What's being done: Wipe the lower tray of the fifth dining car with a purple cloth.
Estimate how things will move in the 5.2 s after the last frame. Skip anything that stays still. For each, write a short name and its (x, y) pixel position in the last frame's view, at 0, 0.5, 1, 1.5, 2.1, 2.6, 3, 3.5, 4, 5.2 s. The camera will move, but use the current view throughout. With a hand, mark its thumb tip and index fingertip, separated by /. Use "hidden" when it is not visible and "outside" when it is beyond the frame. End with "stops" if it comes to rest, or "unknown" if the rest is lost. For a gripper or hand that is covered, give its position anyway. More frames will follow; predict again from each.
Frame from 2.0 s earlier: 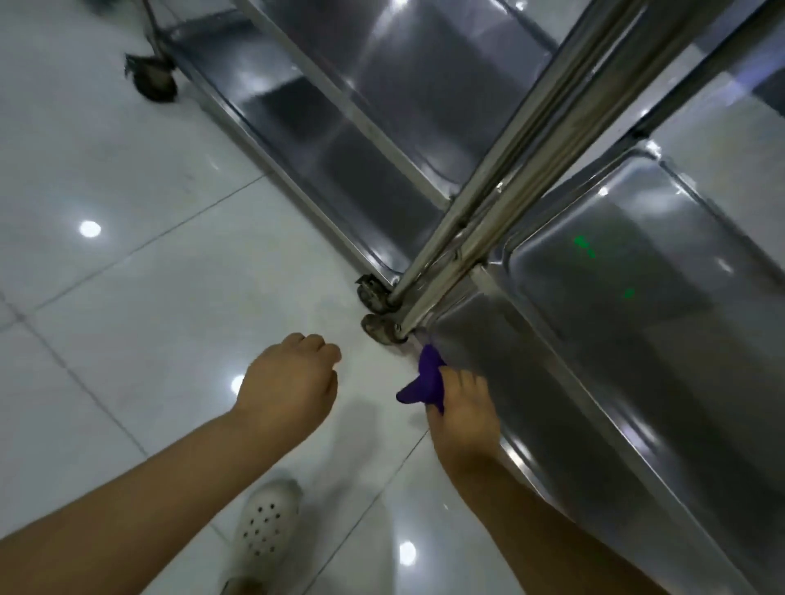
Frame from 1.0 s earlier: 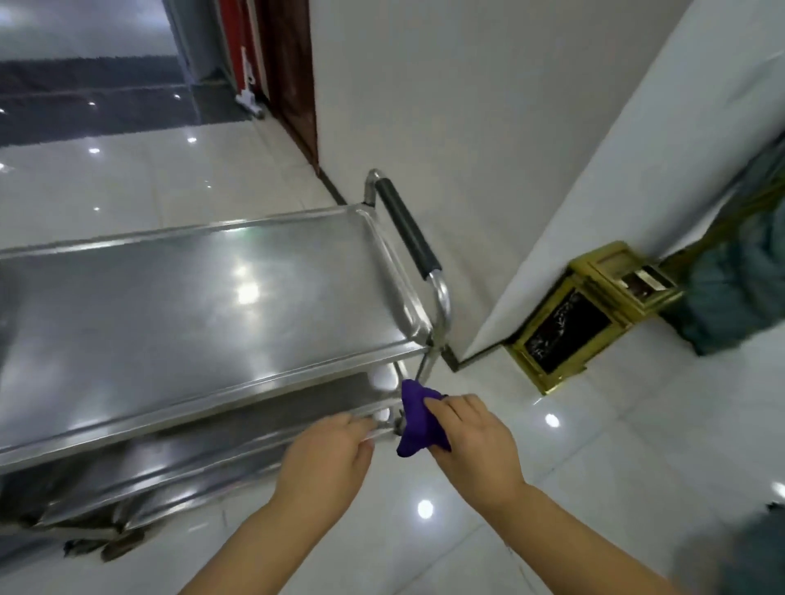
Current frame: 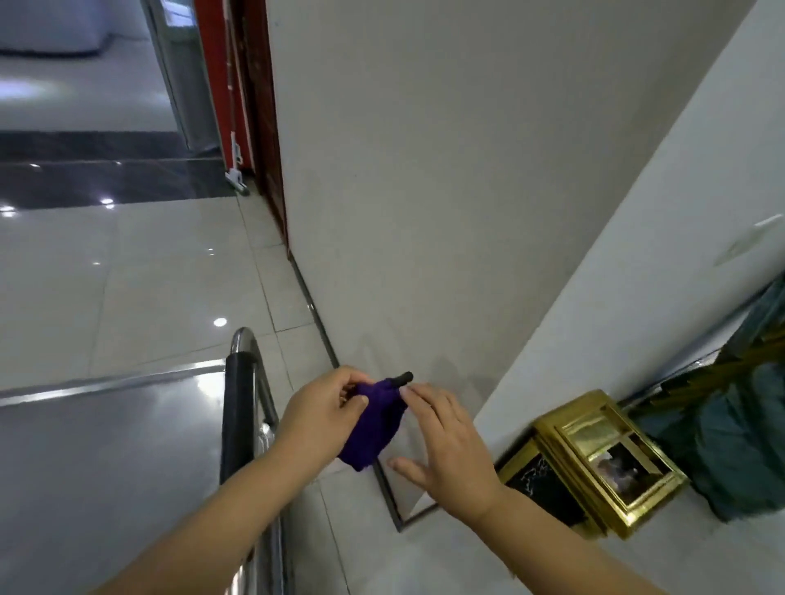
purple cloth: (374, 421) (298, 308) (213, 254) (142, 235) (48, 236) outside outside outside outside outside
left hand: (369, 394)/(380, 383) (281, 284)/(289, 273) (159, 269)/(156, 262) (97, 267)/(93, 266) (46, 280)/(40, 286) outside outside (35, 430)/(38, 429) (71, 497)/(67, 506) (41, 525)/(50, 554)
right hand: (383, 455)/(399, 388) (297, 307)/(297, 291) (210, 245)/(211, 239) (140, 231)/(135, 226) (36, 232)/(16, 231) outside outside outside outside outside

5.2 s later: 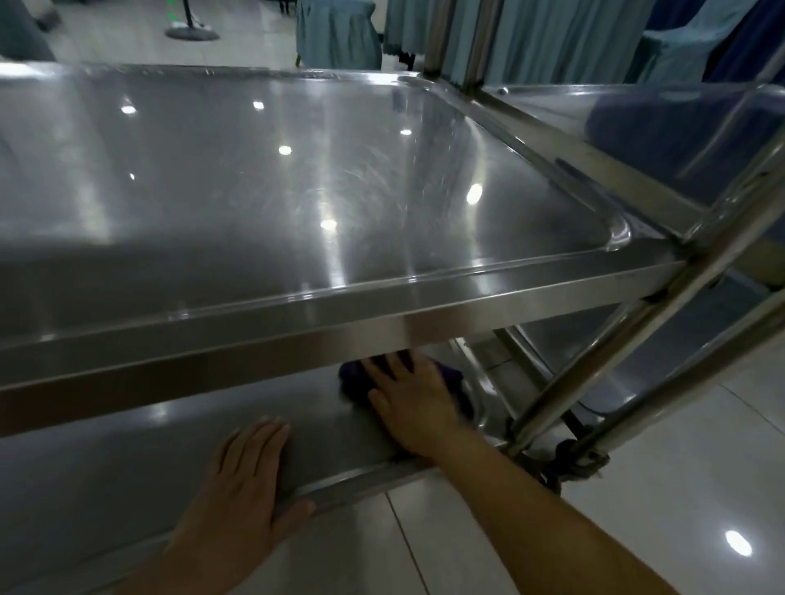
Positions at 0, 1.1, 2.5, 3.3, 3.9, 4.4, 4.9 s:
purple cloth: (402, 382) (373, 429) (381, 453) (89, 542) (243, 418) (206, 399) (107, 419)
left hand: (313, 481)/(278, 433) (316, 486)/(272, 446) (115, 589)/(106, 523) outside outside outside outside
right hand: (373, 390)/(369, 361) (346, 452)/(335, 407) (371, 487)/(373, 449) outside/(80, 542) (205, 421)/(237, 372) (178, 414)/(184, 373) (47, 432)/(104, 387)

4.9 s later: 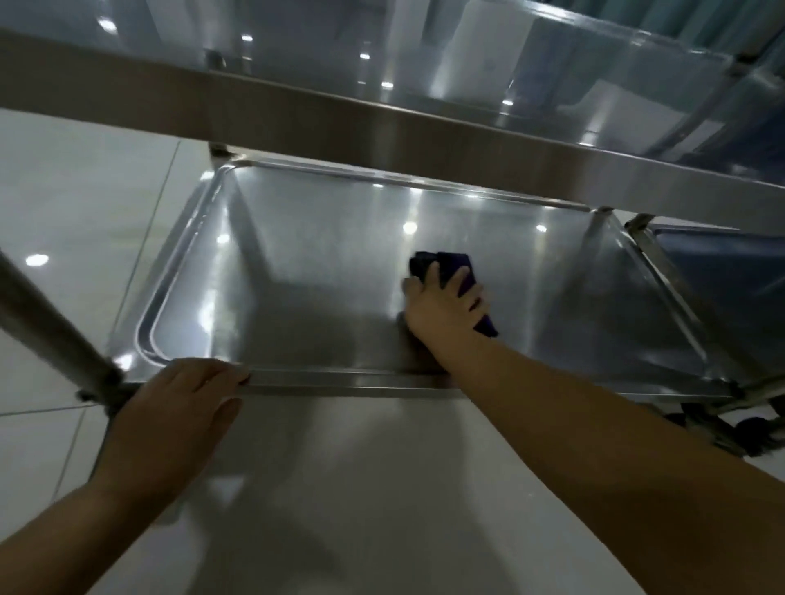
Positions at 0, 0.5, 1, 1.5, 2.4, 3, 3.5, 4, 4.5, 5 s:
purple cloth: (448, 286) (398, 294) (389, 333) (473, 369) (247, 294) (167, 297) (210, 217) (168, 298) (171, 289) (162, 338)
left hand: (244, 385)/(240, 371) (230, 386)/(233, 371) (214, 394)/(230, 370) (200, 406)/(227, 372) (116, 427)/(133, 387) (139, 385)/(161, 367) (146, 390)/(164, 364) (118, 382)/(149, 366) (125, 396)/(149, 357) (82, 417)/(107, 407)
right hand: (415, 282)/(438, 263) (380, 300)/(382, 269) (364, 344)/(380, 310) (458, 391)/(459, 371) (223, 313)/(224, 280) (142, 321)/(128, 277) (197, 230)/(191, 202) (161, 311)/(148, 282) (156, 297)/(157, 259) (151, 398)/(152, 315)

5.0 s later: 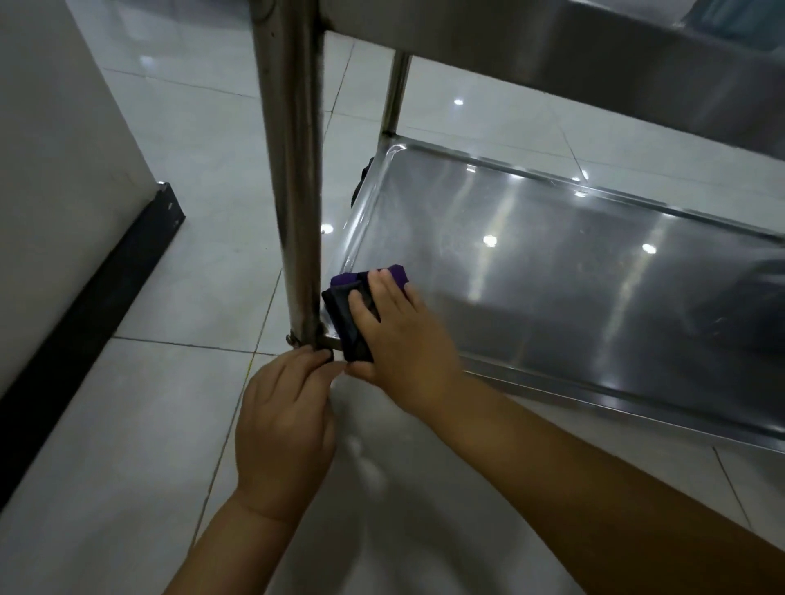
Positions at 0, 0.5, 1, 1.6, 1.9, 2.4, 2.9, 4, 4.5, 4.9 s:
purple cloth: (362, 308) (614, 386) (465, 346) outside (751, 420) outside (774, 393) (638, 295) outside (753, 306)
left hand: (333, 370)/(329, 363) (384, 380)/(395, 345) (414, 375)/(418, 342) (608, 416)/(625, 390) (646, 438)/(654, 408) (683, 419)/(667, 413) (694, 422)/(667, 408) (688, 415)/(668, 407) (691, 412)/(671, 412) (609, 386)/(578, 380)
right hand: (346, 361)/(356, 285) (586, 430)/(624, 378) (453, 371)/(468, 341) (769, 475)/outside (710, 464)/(758, 416) outside (749, 404)/(740, 359) (630, 314)/(625, 275) outside (728, 302)/(745, 286)

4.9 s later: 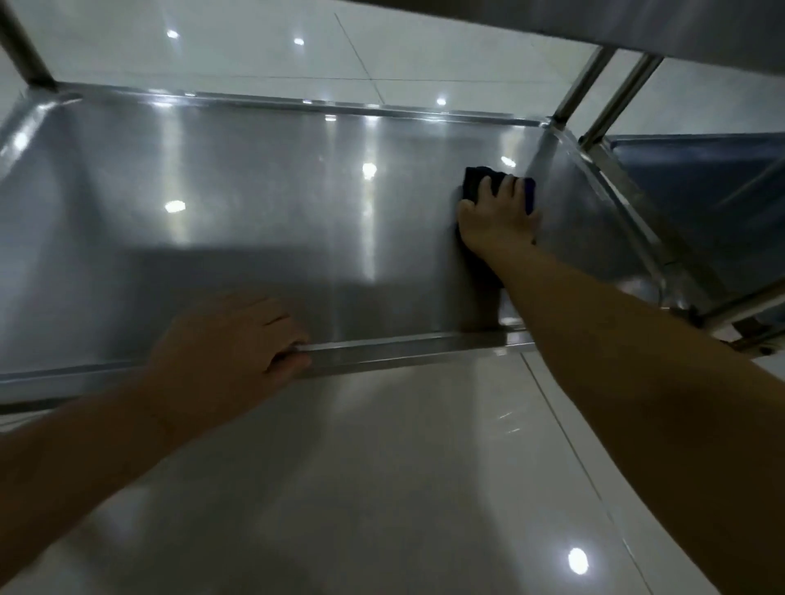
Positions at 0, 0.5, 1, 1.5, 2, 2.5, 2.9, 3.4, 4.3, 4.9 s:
purple cloth: (495, 199) (86, 212) (386, 203) (320, 237) (118, 285) (452, 280) (158, 312) outside outside (329, 335)
left hand: (306, 347)/(292, 346) (98, 387)/(110, 369) (103, 383)/(101, 365) (55, 404)/(67, 373) outside (46, 418)/(67, 390) outside outside outside (104, 440)/(137, 421)
right hand: (470, 201)/(489, 179) (44, 239)/(59, 187) (366, 215)/(377, 183) (287, 248)/(313, 206) (92, 324)/(90, 258) (422, 290)/(445, 247) (122, 340)/(135, 273) outside outside (380, 401)/(313, 339)

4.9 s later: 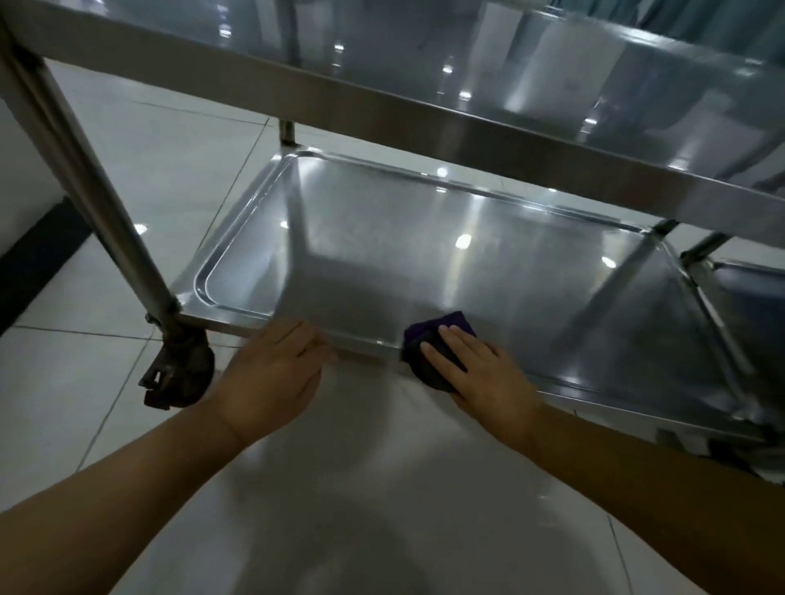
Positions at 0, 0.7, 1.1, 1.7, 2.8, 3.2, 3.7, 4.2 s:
purple cloth: (438, 347) (265, 311) hidden hidden hidden hidden hidden hidden
left hand: (315, 356)/(326, 355) (151, 300)/(177, 335) unknown
right hand: (459, 410)/(429, 344) (261, 337)/(260, 290) unknown

